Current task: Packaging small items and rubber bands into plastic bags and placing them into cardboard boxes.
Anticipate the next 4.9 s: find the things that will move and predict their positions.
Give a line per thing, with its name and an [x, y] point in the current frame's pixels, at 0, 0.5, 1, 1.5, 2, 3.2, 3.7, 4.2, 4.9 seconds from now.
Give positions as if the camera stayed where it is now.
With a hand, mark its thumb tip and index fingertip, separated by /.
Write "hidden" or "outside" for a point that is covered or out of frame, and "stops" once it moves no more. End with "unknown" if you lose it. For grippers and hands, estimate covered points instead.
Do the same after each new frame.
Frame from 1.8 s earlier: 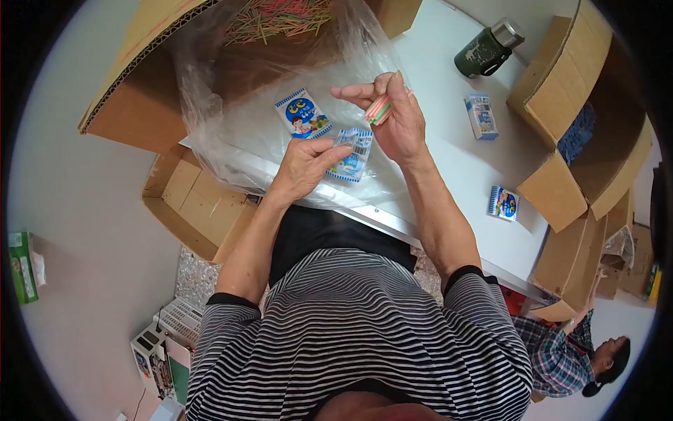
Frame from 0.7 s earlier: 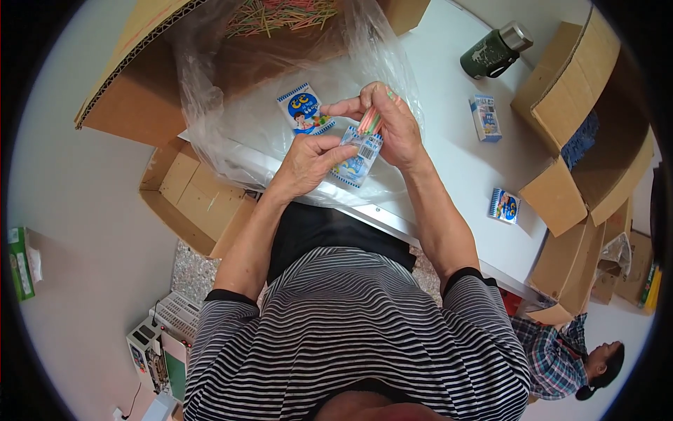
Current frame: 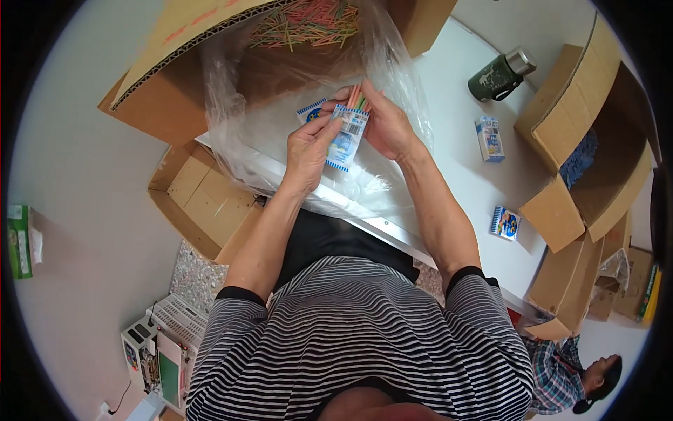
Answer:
blue and white plastic packet: [345, 138] [323, 132] [311, 127] [343, 131] [366, 154] [461, 161] [456, 169] [450, 177] [450, 177]
stack of empty blue packets: [312, 114] [312, 114] [312, 114] [312, 114] [312, 114] [312, 114] [320, 124] [323, 128] [308, 138]
bunch of colored sticks: [357, 101] [343, 98] [327, 94] [341, 119] hidden hidden hidden hidden hidden
pair of pink sticks: hidden [341, 91] [326, 85] [363, 109] [365, 116] stops
left hand: [338, 122]/[344, 116] [324, 114]/[329, 106] [306, 112]/[311, 103] [342, 119]/[341, 106] [333, 100]/[338, 98] [319, 122]/[304, 122] [322, 128]/[289, 123] [324, 139]/[297, 124] [309, 125]/[312, 121]
right hand: [365, 81]/[335, 94] [361, 71]/[327, 83] [370, 109]/[391, 109] [375, 119]/[372, 115] [361, 150]/[376, 124] [448, 170]/[445, 159] [430, 153]/[437, 139] [327, 120]/[315, 103] [338, 160]/[325, 137]

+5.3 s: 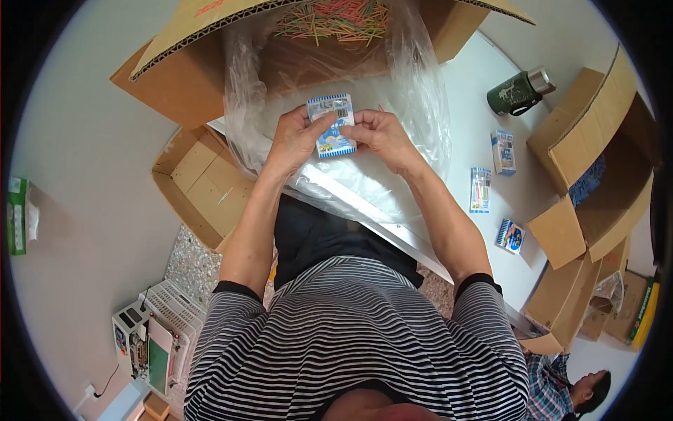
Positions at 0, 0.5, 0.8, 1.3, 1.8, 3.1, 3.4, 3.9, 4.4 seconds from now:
blue and white plastic packet: hidden hidden hidden hidden hidden [307, 113] [302, 119] [305, 119] [285, 53]
left hand: [334, 116]/[334, 114] [326, 119]/[321, 124] [327, 115]/[329, 122] [325, 108]/[326, 120] [326, 104]/[325, 119] [296, 100]/[303, 114] [289, 109]/[298, 119] [292, 111]/[300, 119] [263, 51]/[273, 49]
right hand: [343, 131]/[341, 126] [335, 127]/[342, 124] [353, 105]/[348, 112] [336, 112]/[339, 121] [333, 118]/[337, 127] [359, 35]/[361, 30] [321, 26]/outside [312, 36]/[315, 10] [366, 40]/[367, 23]

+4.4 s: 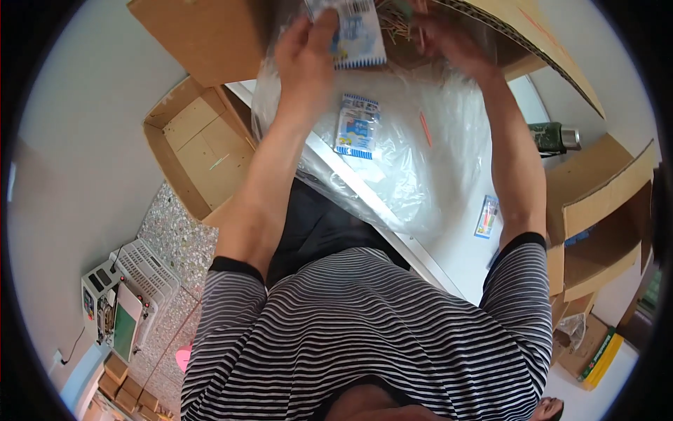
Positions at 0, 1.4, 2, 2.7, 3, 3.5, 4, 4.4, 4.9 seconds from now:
blue and white plastic packet: [352, 29] [402, 143] [409, 160] [410, 155] [411, 147] [408, 145] [473, 159] [491, 212] [490, 211]
blue and white plastic packet: hidden hidden hidden hidden hidden hidden hidden [350, 115] [371, 112]
bunch of colored sticks: [420, 23] [471, 112] [457, 131] [450, 125] [435, 122] [399, 149] hidden hidden hidden
left hand: [329, 20]/[338, 21] [399, 130]/[391, 138] [412, 149]/[403, 155] [412, 141]/[409, 147] [409, 131]/[410, 132] [404, 125]/[406, 126] [360, 119]/[331, 109] [349, 116]/[332, 111] [363, 102]/[357, 105]
right hand: [424, 41]/[429, 23] [482, 103]/[462, 95] [465, 124]/[446, 121] [453, 118]/[429, 122] [450, 106]/[426, 110] [440, 116]/[410, 104] [475, 156]/[469, 155] [495, 209]/[494, 206] [435, 48]/[434, 37]

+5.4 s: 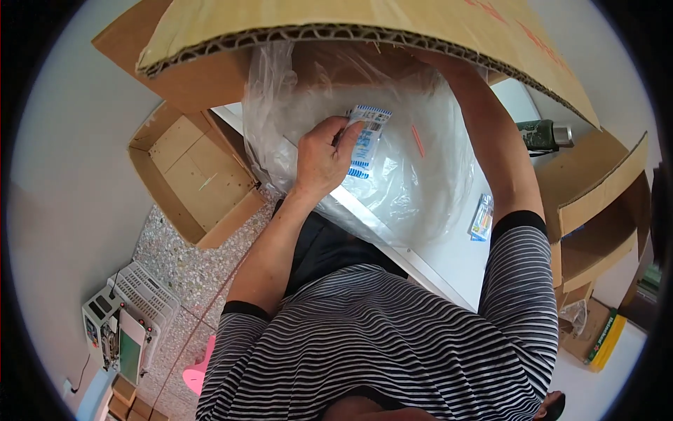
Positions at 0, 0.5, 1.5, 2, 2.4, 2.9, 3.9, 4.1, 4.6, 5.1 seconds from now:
blue and white plastic packet: [365, 135] [354, 117] [430, 62] [375, 86] [405, 142] [417, 160] [409, 158] [408, 157] [406, 149] [486, 221]
bunch of colored sticks: hidden hidden [405, 118] [411, 126] [460, 104] [444, 118] [431, 126] [426, 127] [390, 146] hidden
left hand: [358, 128]/[351, 131] [343, 104]/[344, 113] [410, 49]/[409, 49] [364, 66]/[367, 70] [388, 124]/[388, 129] [402, 142]/[401, 148] [397, 141]/[397, 145] [396, 141]/[396, 141] [397, 132]/[398, 124] [357, 140]/[333, 130]
right hand: [404, 37]/[411, 13] [439, 29]/[442, 0] [391, 91]/[386, 108] [397, 107]/[393, 105] [484, 89]/[466, 81] [475, 102]/[455, 97] [458, 114]/[443, 108] [450, 113]/[432, 109] [424, 128]/[406, 108] [484, 213]/[486, 205]

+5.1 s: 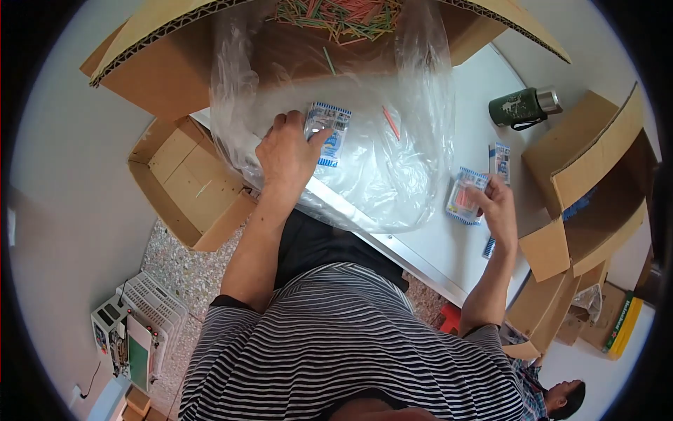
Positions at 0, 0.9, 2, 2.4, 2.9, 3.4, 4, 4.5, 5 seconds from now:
blue and white plastic packet: [324, 131] [322, 128] [374, 46] [337, 40] [325, 78] [354, 127] [364, 140] stops
bunch of colored sticks: hidden hidden [351, 107] [365, 98] [378, 115] [417, 89] [400, 94] [394, 99] hidden
left hand: [322, 131]/[298, 125] [316, 127]/[310, 129] [363, 40]/[367, 55] [326, 41]/[330, 43] [323, 72]/[328, 71] [350, 119]/[349, 131] [359, 132]/[353, 147] [359, 130]/[350, 146] [362, 131]/[364, 129]
right hand: [471, 190]/[472, 182] [314, 15]/outside [349, 83]/[331, 95] [358, 97]/[345, 102] [376, 110]/[372, 108] [438, 71]/[417, 64] [422, 79]/[403, 76] [394, 95]/[387, 76] [374, 101]/[357, 94]

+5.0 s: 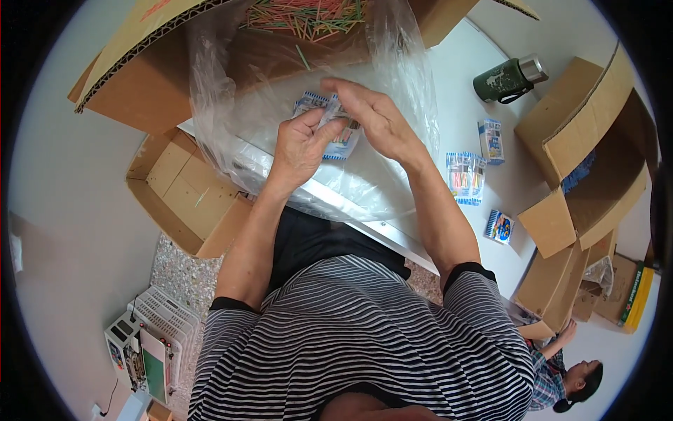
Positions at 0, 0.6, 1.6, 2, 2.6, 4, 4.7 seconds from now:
blue and white plastic packet: [342, 128] [464, 178] stops
blue and white plastic packet: hidden [314, 120] [311, 123] [254, 55] [376, 72] [340, 111] [340, 122]
bunch of colored sticks: hidden hidden hidden hidden [342, 114] [404, 63] [387, 71]
left hand: [342, 122]/[344, 121] [311, 123]/[287, 123] [297, 119]/[296, 120] [243, 69]/[252, 73] [363, 64]/[364, 69] [338, 108]/[337, 109] [332, 116]/[334, 117]
right hand: [347, 91]/[333, 86] [468, 168]/[470, 159] [282, 5]/outside outside [333, 92]/[322, 109] [421, 50]/[396, 40] [402, 56]/[377, 51]

